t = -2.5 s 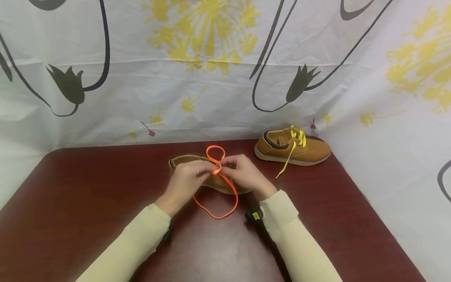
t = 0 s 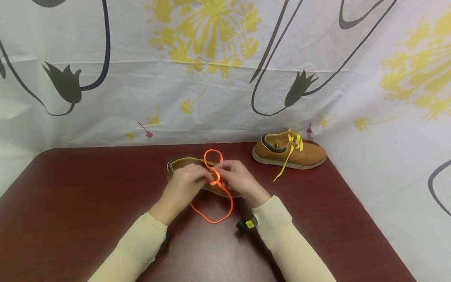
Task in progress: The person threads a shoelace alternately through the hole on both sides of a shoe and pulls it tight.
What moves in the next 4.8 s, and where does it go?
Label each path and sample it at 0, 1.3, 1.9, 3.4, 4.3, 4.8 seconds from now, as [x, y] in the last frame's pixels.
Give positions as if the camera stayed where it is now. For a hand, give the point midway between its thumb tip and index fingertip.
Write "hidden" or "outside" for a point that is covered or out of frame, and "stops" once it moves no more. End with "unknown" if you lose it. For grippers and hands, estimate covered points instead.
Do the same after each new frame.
left hand: [217, 179] [213, 178] [213, 177] [211, 172] [191, 147] [185, 125]
right hand: [216, 172] [212, 173] [206, 169] [212, 164] [220, 179] [224, 178]

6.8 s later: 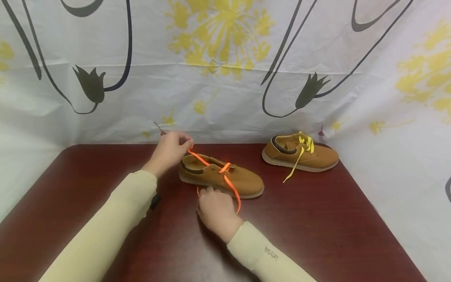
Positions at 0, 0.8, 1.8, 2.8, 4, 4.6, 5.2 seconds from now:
left hand: [198, 143] [198, 145] [219, 156] [224, 163] stops
right hand: [207, 204] [204, 206] [225, 154] [232, 144] [229, 153] [230, 157] [232, 157]

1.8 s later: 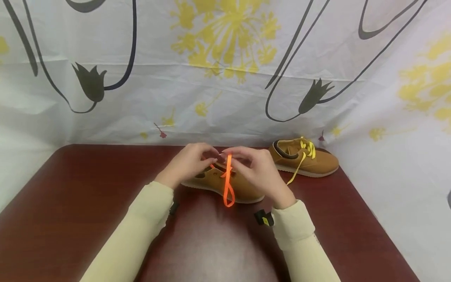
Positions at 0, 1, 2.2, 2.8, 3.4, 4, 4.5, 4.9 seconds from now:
left hand: [222, 159] [226, 166] [226, 164] [224, 166] [227, 166] [232, 166] stops
right hand: [229, 158] [235, 148] [231, 157] [232, 160] [234, 161] [235, 160] [237, 162] [239, 171]

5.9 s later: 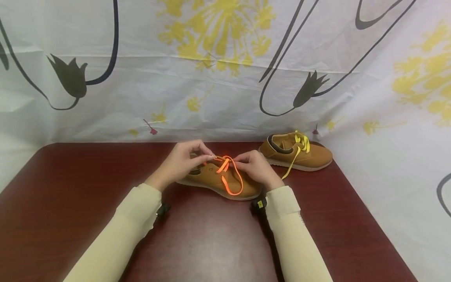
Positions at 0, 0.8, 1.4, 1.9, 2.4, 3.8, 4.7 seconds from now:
orange shoelace: [225, 168] [222, 169] [220, 168] [219, 167] [219, 168] [217, 169] [215, 169]
left hand: [217, 158] [204, 160] [196, 160] [173, 156] [154, 160] [136, 166] [130, 158]

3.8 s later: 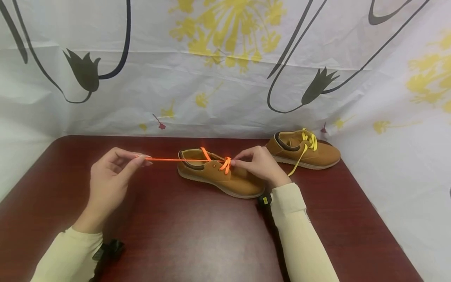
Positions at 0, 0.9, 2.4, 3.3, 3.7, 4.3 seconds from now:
orange shoelace: [224, 164] [222, 163] [215, 164] [199, 157] [205, 154] [211, 151]
left hand: [146, 159] [140, 150] [189, 199] [191, 170] [210, 153] [218, 160]
right hand: [235, 164] [235, 163] [226, 159] [219, 171] stops

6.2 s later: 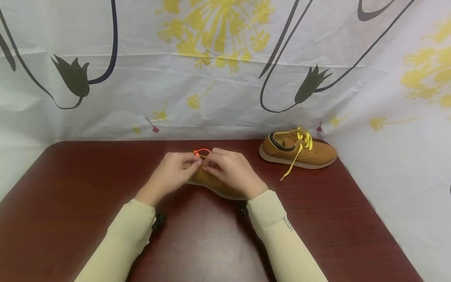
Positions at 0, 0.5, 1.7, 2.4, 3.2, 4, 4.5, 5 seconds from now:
orange shoelace: [201, 154] [199, 158] [197, 160] [195, 165] [206, 167] [202, 170] stops
left hand: [207, 163] [206, 168] [207, 167] [202, 161] [199, 155] [202, 144] [196, 134] [200, 129]
right hand: [208, 169] [208, 169] [204, 165] [202, 183] [194, 198] [209, 162] [217, 159] [215, 161]

